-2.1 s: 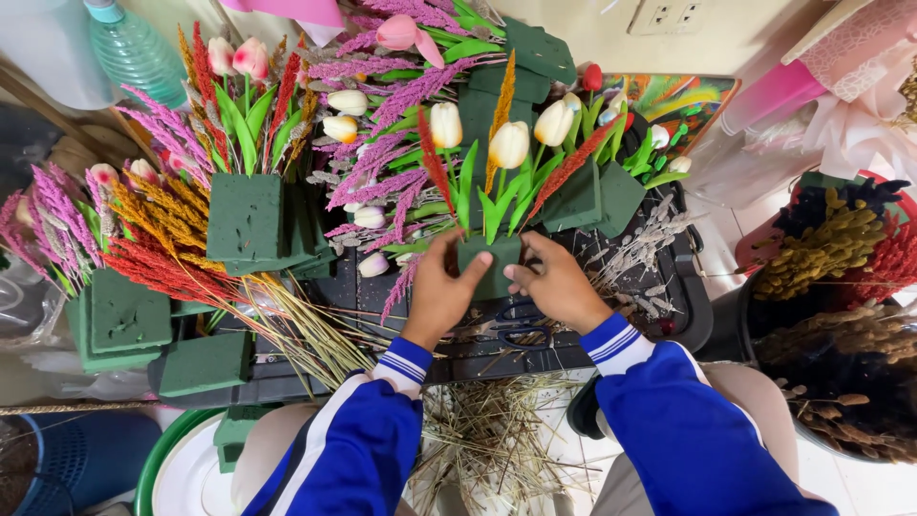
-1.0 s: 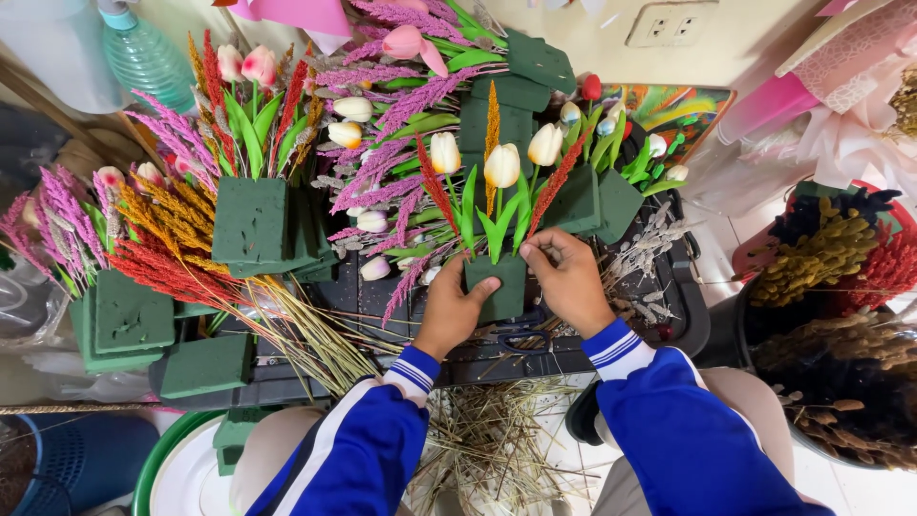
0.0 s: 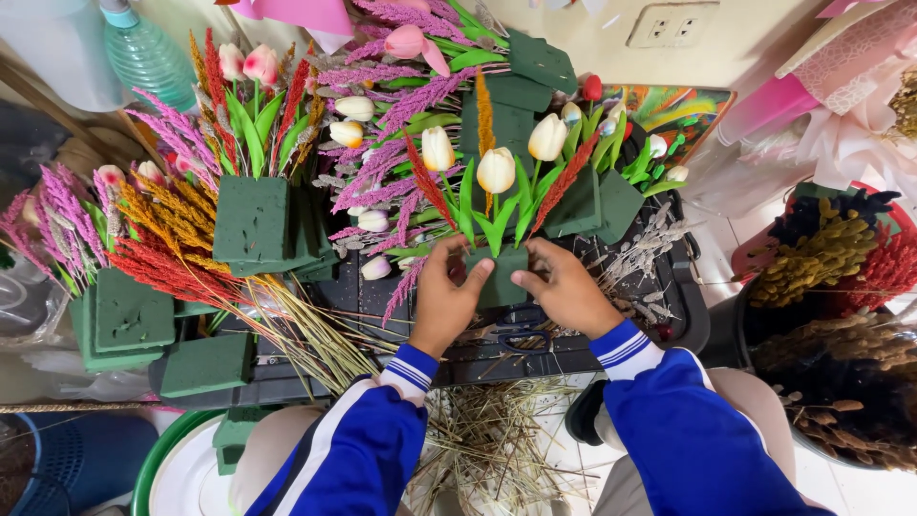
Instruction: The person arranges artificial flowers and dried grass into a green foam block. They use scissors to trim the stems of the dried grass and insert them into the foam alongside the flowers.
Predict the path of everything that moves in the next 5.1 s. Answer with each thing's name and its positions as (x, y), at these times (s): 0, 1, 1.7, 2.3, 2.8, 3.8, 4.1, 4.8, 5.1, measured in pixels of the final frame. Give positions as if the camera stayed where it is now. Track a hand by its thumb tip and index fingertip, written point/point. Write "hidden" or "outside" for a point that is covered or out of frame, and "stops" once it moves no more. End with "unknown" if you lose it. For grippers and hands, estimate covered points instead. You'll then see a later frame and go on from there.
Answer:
left hand: (488, 261)/(472, 245) (463, 247)/(461, 251) (477, 270)/(468, 251) (480, 276)/(473, 256) (483, 280)/(476, 259) (479, 272)/(468, 252) (480, 282)/(459, 253) (416, 291)/(408, 272) (435, 293)/(433, 278)
right hand: (513, 274)/(507, 260) (516, 278)/(507, 264) (514, 273)/(507, 255) (531, 247)/(528, 246) (528, 250)/(527, 251) (511, 282)/(506, 266) (517, 274)/(517, 261) (519, 279)/(527, 262) (510, 282)/(515, 260)

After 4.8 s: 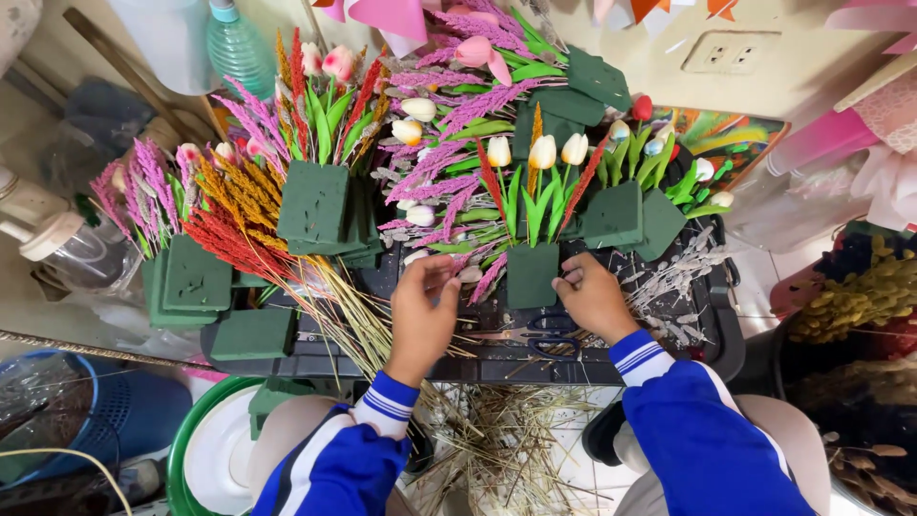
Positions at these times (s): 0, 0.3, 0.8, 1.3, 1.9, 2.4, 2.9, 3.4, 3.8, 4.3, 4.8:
blue-handled scissors: (534, 335) (534, 335) (534, 335) (534, 335) (534, 335) (526, 332) (575, 335) (604, 302) (590, 300) (579, 300) (577, 300)
orange dried grass stem: hidden hidden hidden hidden hidden (101, 191) (438, 212) (504, 203) (503, 203) (506, 203) (493, 199)
left hand: (458, 282)/(453, 264) (475, 287)/(474, 273) (482, 288)/(481, 273) (390, 264)/(394, 256) (285, 274)/(275, 281) (257, 258)/(253, 258) (459, 282)/(459, 281) (506, 283)/(504, 284) (510, 280)/(508, 280) (515, 283)/(513, 282) (503, 277)/(502, 271)
right hand: (555, 284)/(564, 269) (545, 287)/(552, 266) (547, 278)/(549, 263) (546, 290)/(553, 275) (563, 340)/(550, 317) (563, 339)/(540, 313) (611, 352)/(587, 320) (631, 321)/(611, 297) (617, 320)/(602, 297) (602, 319)/(591, 298) (600, 316)/(587, 299)

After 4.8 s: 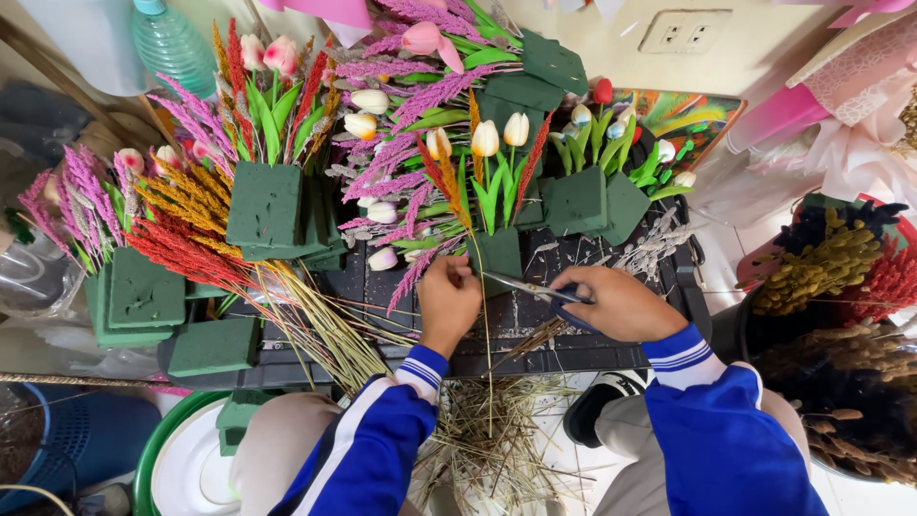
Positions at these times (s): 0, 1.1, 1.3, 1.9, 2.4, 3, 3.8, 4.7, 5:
blue-handled scissors: (545, 292) (514, 314) stops
orange dried grass stem: (456, 193) (537, 230) (523, 220) (565, 181) (570, 181) (560, 191) (544, 197) stops
left hand: (471, 273)/(470, 267) (511, 285)/(513, 284) (509, 281)/(511, 281) (487, 272)/(464, 259) (481, 276)/(472, 267) stops
right hand: (569, 307)/(555, 290) (523, 294)/(519, 291) (518, 286)/(512, 275) (535, 229)/(534, 229) (532, 225)/(538, 228) (525, 229)/(529, 232) (520, 235)/(521, 237) (516, 242)/(518, 246) (518, 246)/(523, 246)

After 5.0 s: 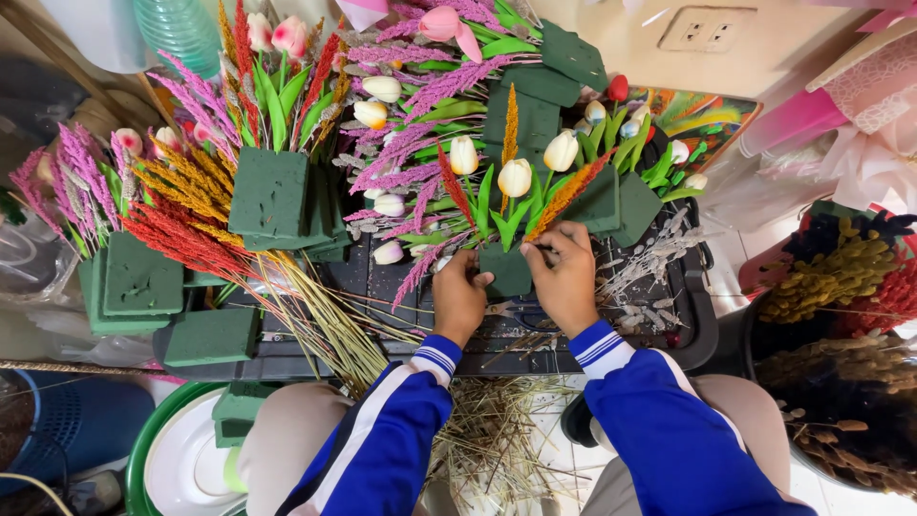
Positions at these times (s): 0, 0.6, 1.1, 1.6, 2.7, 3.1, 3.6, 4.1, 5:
blue-handled scissors: (523, 312) (523, 312) (523, 312) (523, 312) (523, 312) (523, 312) (538, 318) (570, 310) (543, 323)
orange dried grass stem: (563, 198) (557, 198) (548, 174) stops
orange dried grass stem: hidden hidden hidden hidden (165, 187) (83, 173) (237, 127) (393, 179) (428, 196)
left hand: (489, 272)/(484, 261) (490, 270)/(485, 258) (488, 267)/(482, 256) (478, 265)/(467, 258) (200, 225)/(203, 229) (158, 234)/(166, 234) (303, 248)/(300, 240) (433, 254)/(432, 250) (464, 266)/(463, 264)
right hand: (529, 245)/(534, 245) (527, 247)/(531, 242) (532, 253)/(534, 248) (550, 328)/(545, 311) (539, 326)/(531, 313) (544, 323)/(532, 296) (584, 321)/(547, 297) (590, 347)/(571, 304) (571, 344)/(546, 324)

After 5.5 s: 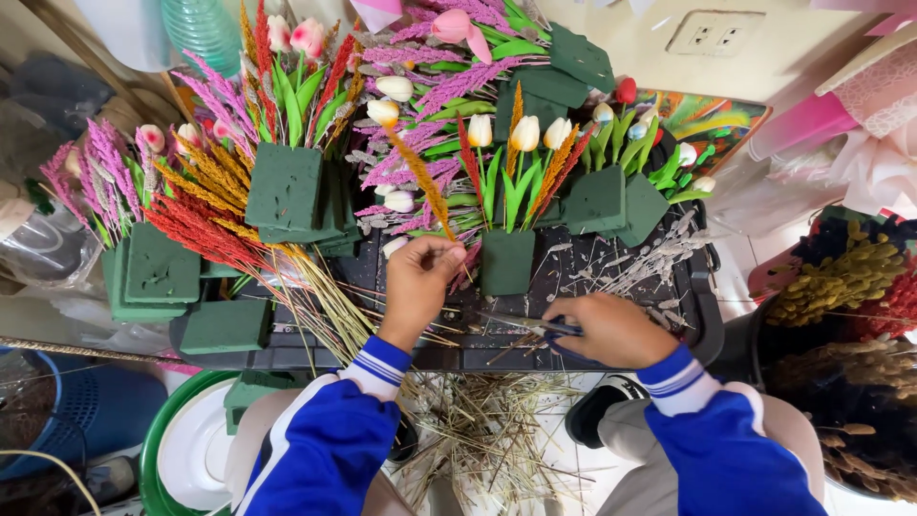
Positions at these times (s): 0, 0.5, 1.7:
blue-handled scissors: (540, 327) (517, 330) (521, 332)
orange dried grass stem: (424, 183) (460, 172) (492, 151)
left hand: (463, 250)/(461, 247) (480, 235)/(478, 232) (499, 209)/(498, 211)
right hand: (560, 340)/(545, 320) (535, 331)/(533, 321) (519, 279)/(531, 262)

